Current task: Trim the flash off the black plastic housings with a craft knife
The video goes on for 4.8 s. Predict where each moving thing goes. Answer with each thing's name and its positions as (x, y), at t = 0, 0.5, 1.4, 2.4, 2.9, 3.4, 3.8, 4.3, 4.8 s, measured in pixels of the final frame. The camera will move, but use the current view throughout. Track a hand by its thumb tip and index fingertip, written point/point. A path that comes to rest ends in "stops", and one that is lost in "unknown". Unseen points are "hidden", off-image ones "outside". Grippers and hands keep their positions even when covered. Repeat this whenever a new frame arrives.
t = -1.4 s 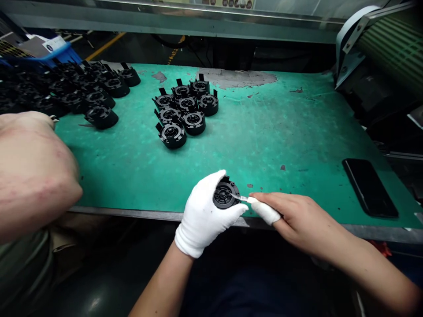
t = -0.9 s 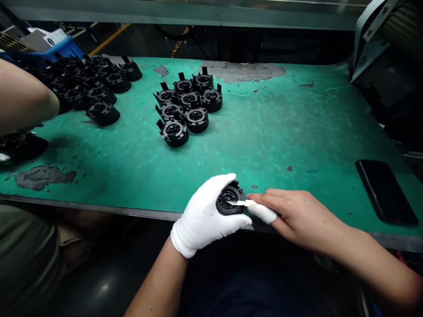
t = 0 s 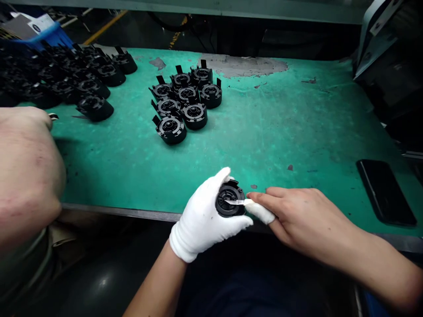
black round plastic housing: (230, 199) (232, 200) (232, 200) (232, 202) (233, 202) (233, 201) (233, 201) (234, 202) (250, 203)
craft knife with pale handle: (245, 203) (250, 194) (246, 203) (251, 203) (247, 191) (252, 199) (255, 203) (252, 209) (268, 182)
left hand: (249, 219)/(227, 171) (252, 222)/(227, 171) (253, 220)/(229, 171) (252, 225)/(231, 172) (254, 218)/(225, 175) (253, 217)/(227, 177) (250, 214)/(229, 178) (254, 215)/(229, 177) (264, 247)/(236, 209)
right hand: (271, 212)/(250, 200) (271, 208)/(256, 203) (268, 215)/(261, 218) (272, 208)/(267, 212) (267, 194)/(252, 191) (276, 208)/(266, 209) (278, 215)/(265, 214) (276, 223)/(265, 227) (283, 199)/(266, 194)

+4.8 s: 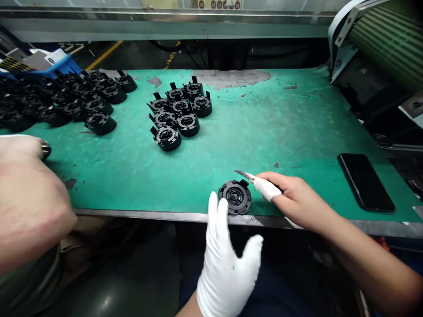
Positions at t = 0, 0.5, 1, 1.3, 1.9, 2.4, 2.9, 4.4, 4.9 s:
black round plastic housing: (235, 197) (236, 197) (236, 196) (236, 197) (234, 201) (241, 192) (241, 190) (242, 192) (244, 193)
craft knife with pale handle: (252, 178) (254, 193) (258, 200) (258, 207) (247, 200) (262, 182) (261, 190) (261, 204) (262, 200)
left hand: (251, 236)/(222, 202) (249, 211)/(224, 179) (251, 212)/(226, 180) (251, 212)/(227, 180) (247, 212)/(224, 184) (252, 231)/(232, 201) (255, 207)/(230, 176) (258, 208)/(231, 175) (259, 207)/(232, 175)
right hand: (265, 192)/(251, 189) (270, 199)/(257, 196) (275, 211)/(258, 206) (276, 219)/(258, 210) (256, 215)/(241, 206) (275, 195)/(257, 188) (282, 200)/(261, 193) (280, 222)/(260, 203) (275, 209)/(258, 200)

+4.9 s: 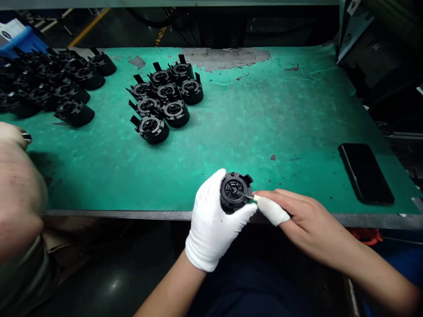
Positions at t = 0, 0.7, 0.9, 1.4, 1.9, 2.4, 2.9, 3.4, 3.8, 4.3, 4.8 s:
black round plastic housing: (235, 191) (235, 192) (235, 191) (232, 191) (233, 191) (232, 193) (228, 186) (228, 183) (228, 183) (228, 193) (230, 191)
craft knife with pale handle: (254, 198) (250, 190) (252, 194) (258, 201) (256, 198) (260, 198) (253, 192) (247, 186) (250, 185) (252, 205) (250, 208)
left hand: (251, 206)/(223, 172) (252, 206)/(223, 172) (251, 207)/(223, 172) (251, 204)/(225, 175) (252, 200)/(228, 177) (252, 206)/(231, 175) (235, 198)/(233, 161) (234, 194)/(237, 162) (234, 192)/(237, 162) (250, 209)/(222, 171) (249, 209)/(223, 172)
right hand: (269, 208)/(251, 199) (266, 200)/(254, 191) (268, 202)/(252, 195) (278, 215)/(262, 199) (276, 211)/(261, 196) (282, 206)/(263, 198) (272, 193)/(257, 192) (271, 187)/(251, 182) (272, 189)/(254, 181) (277, 220)/(249, 206) (276, 222)/(249, 207)

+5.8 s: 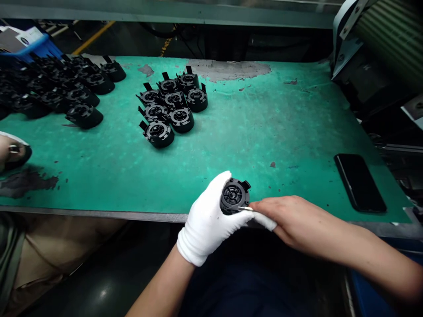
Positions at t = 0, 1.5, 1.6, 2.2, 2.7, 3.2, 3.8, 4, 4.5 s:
craft knife with pale handle: (249, 209) (250, 193) (251, 192) (260, 196) (255, 201) (253, 203) (253, 205) (255, 201) (249, 229)
left hand: (250, 215)/(229, 174) (248, 204)/(227, 173) (248, 205)/(227, 174) (247, 208)/(230, 176) (244, 210)/(237, 172) (245, 211)/(240, 173) (245, 213)/(242, 174) (248, 213)/(236, 174) (248, 204)/(222, 173)
right hand: (273, 222)/(250, 222) (266, 201)/(253, 190) (266, 201)/(253, 191) (273, 207)/(257, 197) (276, 213)/(254, 203) (277, 213)/(251, 206) (269, 208)/(261, 213) (266, 213)/(266, 222) (248, 248)/(242, 249)

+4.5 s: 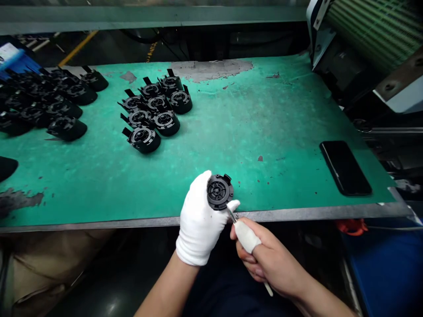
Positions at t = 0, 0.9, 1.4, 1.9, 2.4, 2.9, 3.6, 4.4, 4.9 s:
black round plastic housing: (219, 192) (216, 197) (200, 189) (200, 189) (201, 188) (201, 188) (199, 185) (231, 228) (230, 227)
craft knife with pale handle: (238, 225) (272, 221) (236, 195) (235, 177) (228, 195) (225, 185) (231, 188) (257, 236) (245, 228)
left hand: (236, 201)/(208, 173) (227, 205)/(210, 173) (211, 197)/(186, 170) (213, 197)/(190, 170) (210, 197)/(193, 172) (210, 195)/(193, 172) (205, 190)/(186, 167) (216, 223)/(222, 205) (214, 229)/(222, 208)
right hand: (237, 245)/(231, 247) (279, 195)/(269, 215) (249, 204)/(234, 192) (248, 187)/(236, 177) (245, 199)/(230, 190) (243, 189)/(228, 182) (234, 199)/(225, 185) (260, 239)/(242, 228) (248, 229)/(247, 248)

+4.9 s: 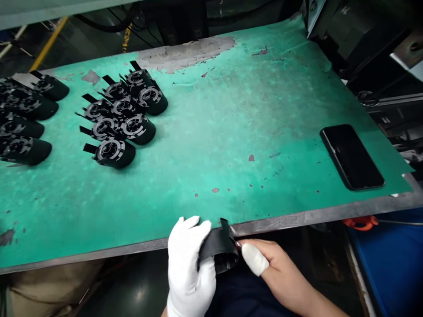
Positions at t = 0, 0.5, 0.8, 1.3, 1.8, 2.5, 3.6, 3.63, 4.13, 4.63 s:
black round plastic housing: (220, 249) (218, 245) (219, 246) (221, 250) (206, 270) (208, 249) stops
craft knife with pale handle: (239, 245) (236, 242) (235, 239) (251, 255) (236, 246) (225, 245) (225, 241) (225, 240) (225, 247) (225, 241)
left hand: (204, 251)/(209, 230) (205, 245)/(208, 226) (204, 248)/(208, 227) (217, 263)/(208, 237) (223, 273)/(197, 239) (218, 246)/(210, 234) (218, 248)/(216, 253) (218, 248)/(217, 255) (219, 254)/(222, 261) (218, 254)/(224, 263)
right hand: (242, 247)/(243, 267) (240, 245)/(229, 253) (240, 241)/(234, 258) (241, 258)/(232, 230) (239, 259)/(222, 259) (229, 252)/(213, 252) (229, 244)/(237, 265) (229, 243)/(235, 264) (233, 251)/(226, 267) (230, 245)/(241, 266)

